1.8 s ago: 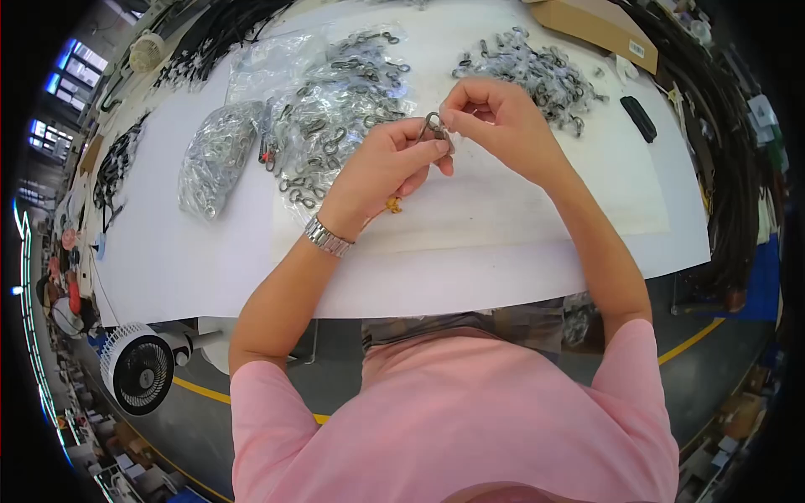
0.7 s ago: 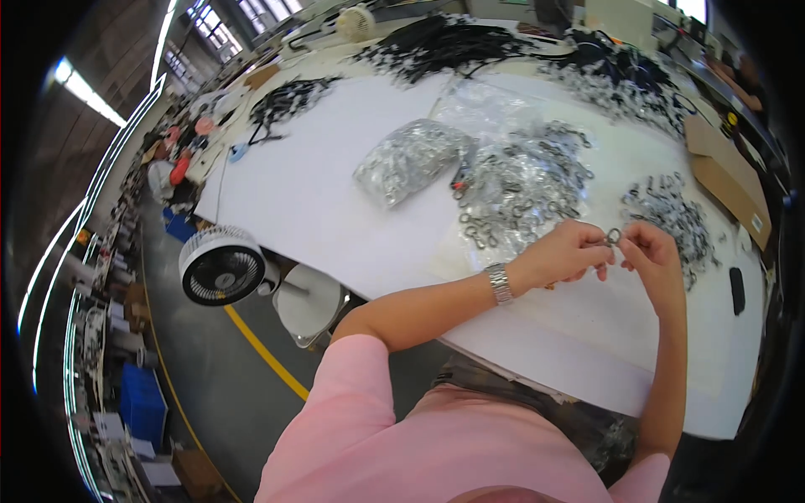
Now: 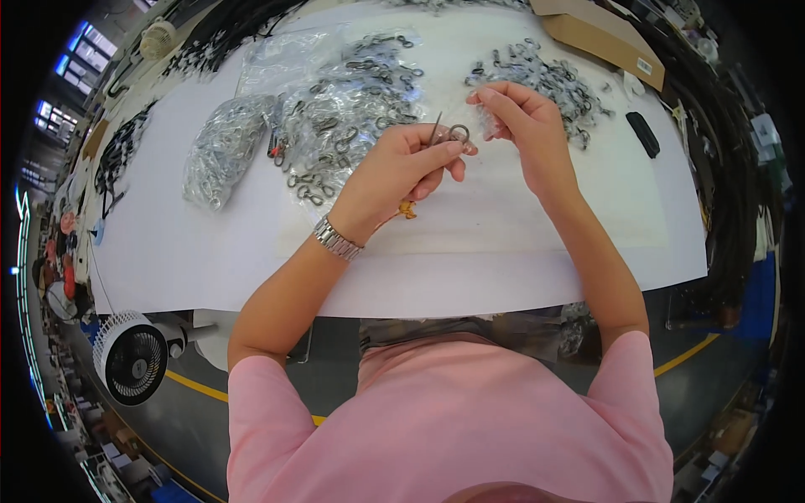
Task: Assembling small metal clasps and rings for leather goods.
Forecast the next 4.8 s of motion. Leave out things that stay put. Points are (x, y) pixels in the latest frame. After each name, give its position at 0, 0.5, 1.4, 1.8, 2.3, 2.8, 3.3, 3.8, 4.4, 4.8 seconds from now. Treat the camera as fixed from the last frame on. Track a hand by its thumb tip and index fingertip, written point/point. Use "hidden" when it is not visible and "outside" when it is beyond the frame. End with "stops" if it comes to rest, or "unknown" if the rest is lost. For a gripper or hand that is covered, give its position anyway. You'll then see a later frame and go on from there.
thin metal awl with yellow ornament: (423, 161) (411, 151) (393, 139) (387, 138) (395, 141) (405, 147) (396, 135) (404, 138) (400, 123) (398, 116)
dark metal swivel clasp: (458, 136) (448, 125) (426, 117) (438, 121) (450, 123) (450, 133) (443, 142) (449, 153) (450, 137) (447, 133)
small clear plastic sleeve: (485, 119) (454, 122) (464, 117) (457, 120) (456, 122) (453, 123) (436, 134) (430, 127) (445, 136) (447, 129)
left hand: (461, 144)/(470, 154) (446, 131)/(458, 137) (429, 118)/(440, 133) (428, 117)/(431, 115) (437, 123)/(432, 136) (442, 129)/(442, 150) (439, 124)/(433, 129) (448, 128)/(441, 136) (442, 137)/(459, 124) (440, 133)/(451, 124)
right hand: (486, 93)/(473, 95) (467, 115)/(443, 130) (485, 105)/(465, 112) (480, 106)/(461, 113) (479, 110)/(457, 111) (465, 117)/(448, 109) (446, 133)/(434, 139) (457, 144)/(443, 165) (454, 138)/(452, 155) (453, 139)/(445, 152)

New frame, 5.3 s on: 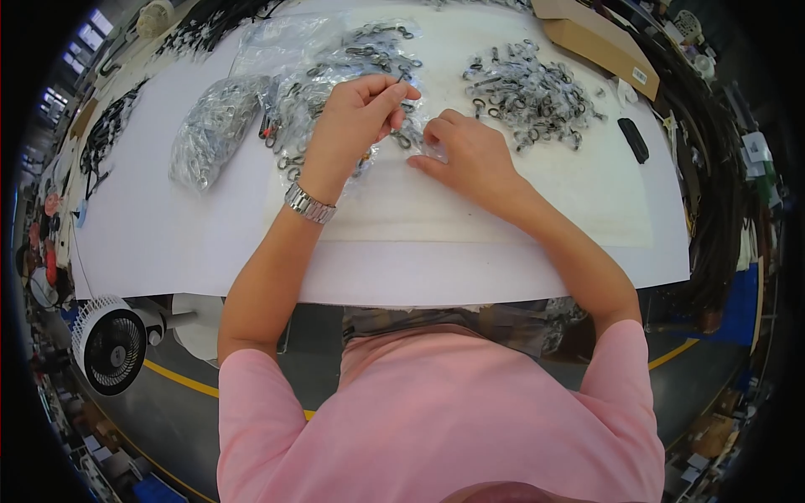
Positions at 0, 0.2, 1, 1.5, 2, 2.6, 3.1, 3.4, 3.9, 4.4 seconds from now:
thin metal awl with yellow ornament: (392, 93) (383, 87) (391, 114) (400, 135) (387, 95) (424, 147) (397, 132) (404, 132) (399, 119) (403, 125)
dark metal swivel clasp: hidden hidden (414, 134) (432, 151) (459, 127) (460, 140) (435, 116) (440, 127) (443, 112) (448, 116)
small clear plastic sleeve: (431, 147) (428, 137) (416, 143) (442, 161) (465, 128) (454, 123) (460, 113) (468, 106) (460, 110) (451, 118)
left hand: (404, 83)/(416, 94) (401, 84)/(410, 96) (421, 114)/(421, 112) (431, 134)/(409, 151) (420, 100)/(417, 108) (454, 138)/(456, 152) (434, 122)/(441, 120) (443, 122)/(445, 121) (436, 112)/(436, 112) (441, 113)/(438, 131)
right hand: (424, 147)/(436, 135) (430, 138)/(438, 133) (431, 135)/(422, 143) (439, 152)/(432, 166) (458, 104)/(443, 118) (473, 92)/(438, 101) (484, 93)/(460, 103) (488, 90)/(462, 102) (483, 95)/(454, 96) (474, 104)/(450, 97)

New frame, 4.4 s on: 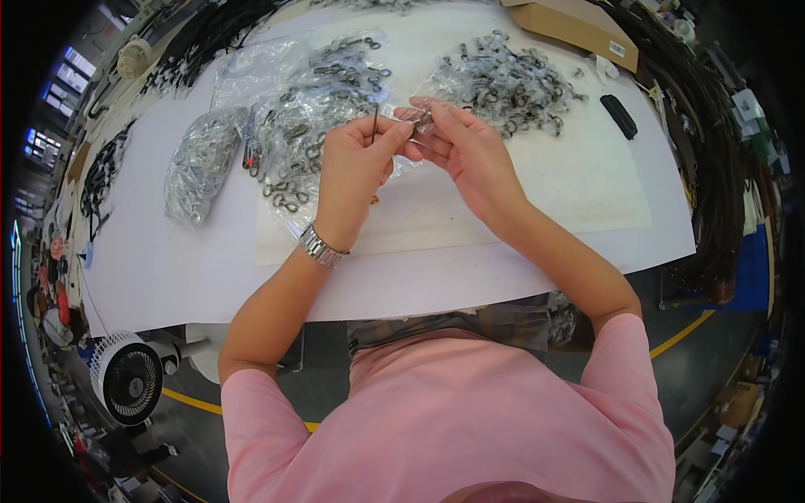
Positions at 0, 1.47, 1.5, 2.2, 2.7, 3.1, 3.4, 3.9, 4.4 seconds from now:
thin metal awl with yellow ornament: (374, 138) (355, 131) (348, 129) (413, 119) (351, 115) (379, 98) (405, 113) (411, 123) (423, 129)
dark metal swivel clasp: (419, 122) (413, 139) (415, 139) (414, 126) (418, 108) (421, 96) (424, 88) stops
small clear plastic sleeve: (421, 124) (395, 124) (392, 120) (411, 125) hidden hidden hidden hidden hidden
dark metal swivel clasp: hidden hidden hidden hidden (388, 140) (413, 140) (422, 130) (426, 142) (431, 155)
small clear plastic sleeve: hidden hidden hidden hidden (398, 149) (417, 137) (433, 132) hidden hidden
left hand: (409, 121)/(409, 139) (383, 114)/(400, 116) (376, 109)/(393, 110) (414, 133)/(435, 125) (357, 94)/(379, 93) (390, 101)/(399, 108) (417, 123)/(408, 128) (427, 132)/(414, 154) (431, 140)/(409, 157)
right hand: (442, 107)/(419, 103) (423, 132)/(411, 150) (423, 130)/(413, 149) (428, 129)/(417, 133) (432, 110)/(436, 104) (430, 132)/(436, 130) (437, 119)/(442, 128) (432, 134)/(427, 145) (442, 143)/(440, 156)

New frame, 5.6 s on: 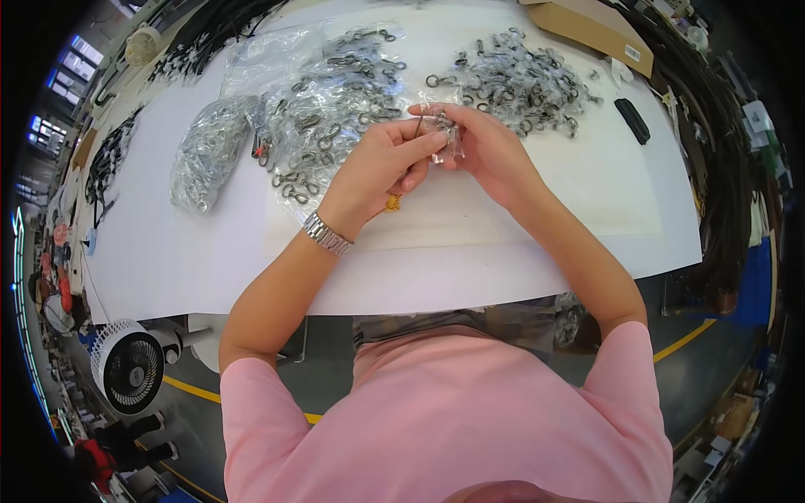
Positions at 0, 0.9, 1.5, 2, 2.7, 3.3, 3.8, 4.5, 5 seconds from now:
thin metal awl with yellow ornament: (409, 153) (383, 135) (389, 130) (392, 140) (381, 131) (389, 127) (408, 131) (402, 141) (407, 162)
dark metal swivel clasp: (444, 126) (422, 122) (432, 118) (437, 124) (440, 146) (433, 136) (451, 154) (450, 122) (423, 135)
small clear plastic sleeve: (444, 138) (451, 112) (441, 118) (443, 125) (428, 124) (411, 115) (420, 117) (431, 119) (420, 131)
left hand: (441, 135)/(441, 151) (423, 130)/(427, 131) (423, 123)/(421, 110) (430, 126)/(432, 107) (414, 120)/(428, 117) (428, 122)/(427, 126) (444, 141)/(439, 148) (415, 121)/(435, 122) (425, 138)/(432, 157)
right hand: (454, 102)/(421, 111) (471, 94)/(446, 102) (470, 97)/(440, 101) (456, 104)/(423, 117) (444, 120)/(425, 156) (436, 133)/(428, 157) (460, 134)/(456, 153) (454, 128)/(458, 137) (441, 145)/(447, 141)

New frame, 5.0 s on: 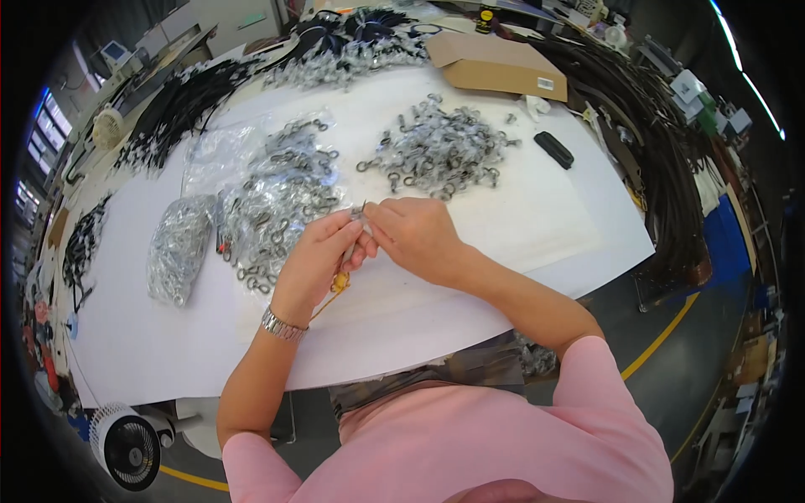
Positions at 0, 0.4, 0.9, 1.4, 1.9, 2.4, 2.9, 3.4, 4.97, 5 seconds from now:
thin metal awl with yellow ornament: (351, 244) (354, 238) (296, 215) (298, 222) (307, 222) (305, 229) (300, 221) (298, 220) (303, 212) (303, 212)
dark metal swivel clasp: (361, 218) (362, 216) (395, 176) stops
dark metal swivel clasp: hidden hidden hidden (326, 201) (337, 192) (333, 205) (328, 203) (326, 204) (339, 213) (339, 213)
small clear plastic sleeve: hidden hidden hidden (329, 198) (354, 206) (343, 222) (344, 223) (344, 221) (353, 210) (354, 210)
dark metal swivel clasp: hidden hidden hidden hidden (346, 202) (338, 225) (345, 237) stops
left hand: (363, 219)/(372, 235) (359, 217)/(367, 231) (296, 179)/(312, 172) (299, 189)/(314, 187) (314, 193)/(320, 189) (320, 198)/(330, 195) (324, 201)/(327, 193) (325, 204)/(326, 190) (330, 202)/(333, 209) (331, 202)/(333, 209)
right hand: (378, 223)/(382, 219) (379, 231)/(385, 228) (399, 188)/(392, 156) (353, 210)/(355, 206) (361, 193)/(358, 200) (354, 206)/(351, 212) (353, 222)/(353, 227) (350, 220)/(350, 227) stops

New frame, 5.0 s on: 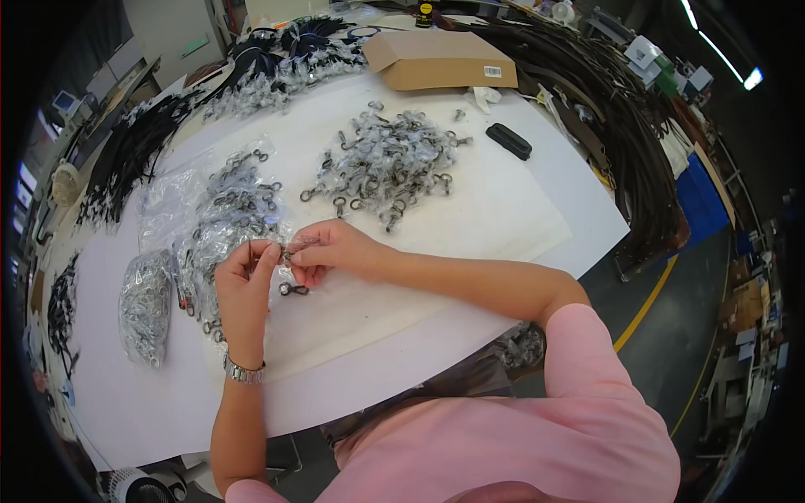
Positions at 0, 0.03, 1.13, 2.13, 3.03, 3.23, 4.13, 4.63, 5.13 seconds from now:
thin metal awl with yellow ornament: (249, 262) (249, 262) (290, 292) (290, 293) (281, 288) (282, 288) (284, 287) (306, 282) (309, 280)
dark metal swivel clasp: (286, 255) (286, 255) (321, 273) (325, 281) (335, 289) (335, 289) (332, 291) (335, 237) (325, 251)
small clear plastic sleeve: (299, 249) (299, 249) (316, 272) (319, 280) (315, 286) (315, 284) (318, 287) hidden hidden
left hand: (274, 247)/(278, 252) (274, 246)/(278, 252) (311, 273)/(296, 295) (316, 273)/(308, 295) (313, 272)/(311, 280) (312, 271)/(311, 280) (317, 273)/(314, 278) (325, 255)/(332, 247) (327, 252)/(335, 258)
right hand: (294, 257)/(294, 266) (294, 256)/(295, 266) (321, 284)/(329, 295) (323, 290)/(328, 303) (320, 292)/(341, 308) (320, 292)/(342, 308) (322, 295)/(343, 310) (327, 207)/(320, 234) (319, 230)/(310, 255)

